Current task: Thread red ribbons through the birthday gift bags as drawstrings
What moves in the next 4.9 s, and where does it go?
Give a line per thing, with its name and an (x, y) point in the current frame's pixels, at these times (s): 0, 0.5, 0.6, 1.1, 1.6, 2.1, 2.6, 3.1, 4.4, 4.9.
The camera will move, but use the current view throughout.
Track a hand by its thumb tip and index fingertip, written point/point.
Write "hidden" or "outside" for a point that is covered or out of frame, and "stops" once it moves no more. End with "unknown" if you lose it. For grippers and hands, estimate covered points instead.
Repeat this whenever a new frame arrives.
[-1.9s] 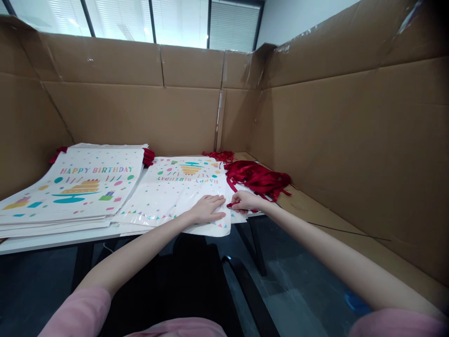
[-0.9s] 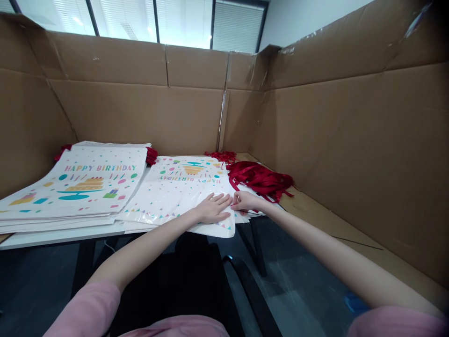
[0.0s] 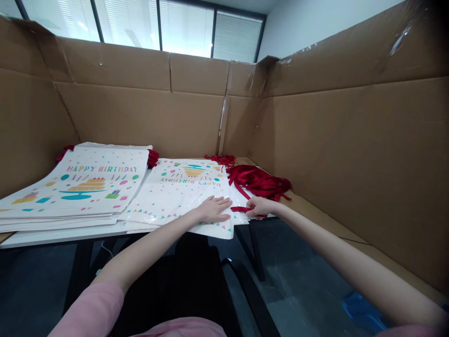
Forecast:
red ribbon: (242, 209) (236, 208) (236, 208) (251, 213) (242, 208) (240, 210) (254, 215) (240, 207) (254, 208) (247, 205)
right hand: (246, 218)/(252, 215) (235, 214)/(243, 212) (235, 215)/(245, 213) (259, 224)/(268, 218) (249, 215)/(252, 212) (244, 219)/(248, 215) (268, 224)/(273, 220) (247, 213)/(250, 211) (265, 216)/(277, 217) (251, 209)/(263, 213)

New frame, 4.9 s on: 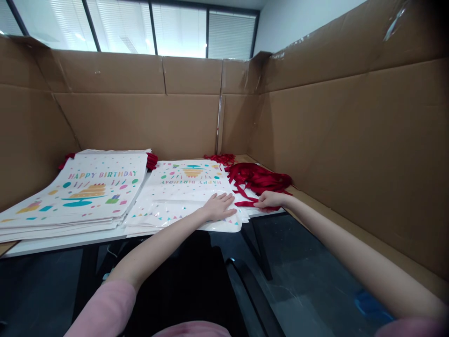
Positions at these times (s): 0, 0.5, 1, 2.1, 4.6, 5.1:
white birthday gift bag: (189, 196) (191, 195) (192, 195) (191, 196) (193, 199) (198, 220)
red ribbon: (246, 203) (242, 195) (246, 203) (254, 206) hidden (77, 227)
thin metal threading wire: hidden hidden hidden (142, 201) hidden (87, 179)
left hand: (237, 211)/(237, 198) (242, 210)/(240, 200) (220, 205)/(223, 197) (142, 202)/(138, 204) unknown
right hand: (251, 208)/(263, 211) (233, 201)/(244, 207) (245, 206)/(256, 208) (210, 205)/(211, 196) (189, 246)/(185, 222) (201, 219)/(211, 220)

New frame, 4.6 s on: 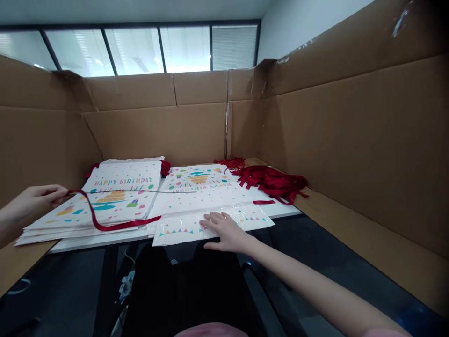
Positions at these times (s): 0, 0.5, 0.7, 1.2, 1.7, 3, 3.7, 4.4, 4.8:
white birthday gift bag: (207, 201) (216, 218) (224, 243) (217, 228) (222, 215) stops
red ribbon: hidden (108, 227) (85, 265) (136, 217) (156, 201) (163, 191) (158, 199) (157, 194) (169, 196)
thin metal threading wire: hidden (115, 185) (133, 170) (135, 144) (185, 135) (200, 153) (193, 154) (172, 164) (168, 163)
right hand: (207, 246)/(201, 224) (219, 218)/(228, 219) (218, 189)/(223, 189) (210, 178)/(207, 180) (169, 183)/(169, 187) (172, 180)/(172, 185) (172, 183)/(173, 188) (172, 193)/(169, 194) (173, 195)/(172, 196)

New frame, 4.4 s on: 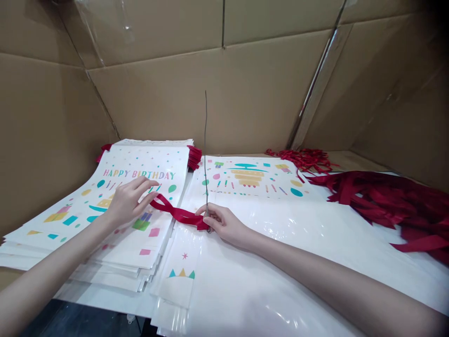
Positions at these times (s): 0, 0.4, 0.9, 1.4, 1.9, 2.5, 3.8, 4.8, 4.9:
red ribbon: (177, 213) (197, 222) (185, 220) (188, 218) (184, 222) (180, 224) stops
thin metal threading wire: (206, 159) (199, 157) (159, 176) (156, 176) (159, 179) (162, 180) (167, 175) (167, 180) (167, 179)
left hand: (155, 194)/(159, 187) (205, 204)/(204, 207) (195, 198)/(194, 203) (194, 196)/(193, 201) (202, 200)/(204, 205) (205, 210)/(205, 212) (207, 201)/(208, 207) (209, 203)/(207, 210) (209, 204)/(208, 211)
right hand: (203, 217)/(197, 217) (205, 219)/(203, 221) (203, 216)/(198, 208) (206, 209)/(207, 202) (207, 213)/(210, 200) stops

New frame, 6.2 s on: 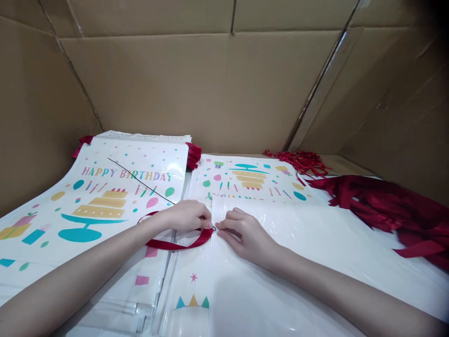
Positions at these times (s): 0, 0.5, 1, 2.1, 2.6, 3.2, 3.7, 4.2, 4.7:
white birthday gift bag: (298, 267) (300, 268) (298, 269) (294, 266) stops
red ribbon: (180, 246) (180, 247) (180, 247) (179, 247) (179, 247) (180, 248) (177, 250) (179, 252) (181, 257)
left hand: (211, 225)/(204, 232) (211, 226)/(202, 232) (210, 226)/(201, 232) (211, 227)/(199, 229) (211, 226)/(198, 228) (213, 226)/(199, 229) (213, 226)/(200, 231) (215, 230)/(217, 237) (220, 238)/(203, 243)
right hand: (221, 231)/(216, 234) (222, 231)/(220, 236) (223, 230)/(223, 237) (224, 227)/(225, 239) (224, 229)/(226, 237) (221, 229)/(224, 235) (222, 226)/(224, 231) (222, 224)/(225, 230) (227, 223)/(229, 231)

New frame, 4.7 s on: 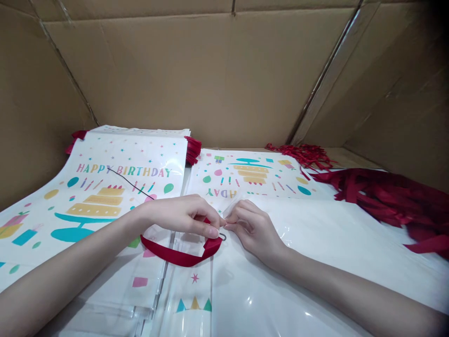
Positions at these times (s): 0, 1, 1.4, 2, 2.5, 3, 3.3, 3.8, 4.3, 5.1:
red ribbon: (180, 258) (180, 259) (181, 253) (181, 253) (179, 251) (177, 252) (178, 251) (175, 253) (176, 249) (175, 237)
thin metal threading wire: (156, 199) (158, 201) (148, 200) (139, 203) (134, 196) (156, 194) (157, 202) (151, 200) (152, 201) (146, 204)
left hand: (223, 238)/(203, 243) (224, 231)/(210, 238) (220, 222)/(204, 230) (220, 221)/(205, 233) (217, 222)/(209, 223) (218, 222)/(207, 221) (217, 222)/(207, 221) (189, 216)/(183, 216) (193, 216)/(188, 217) (200, 222)/(196, 220)
right hand: (229, 220)/(231, 229) (233, 222)/(235, 231) (232, 222)/(233, 231) (232, 220)/(230, 229) (225, 222)/(225, 226) (225, 230)/(223, 238) (224, 230)/(224, 239) (225, 234)/(220, 235) (222, 241)/(212, 234) (221, 243)/(211, 232)

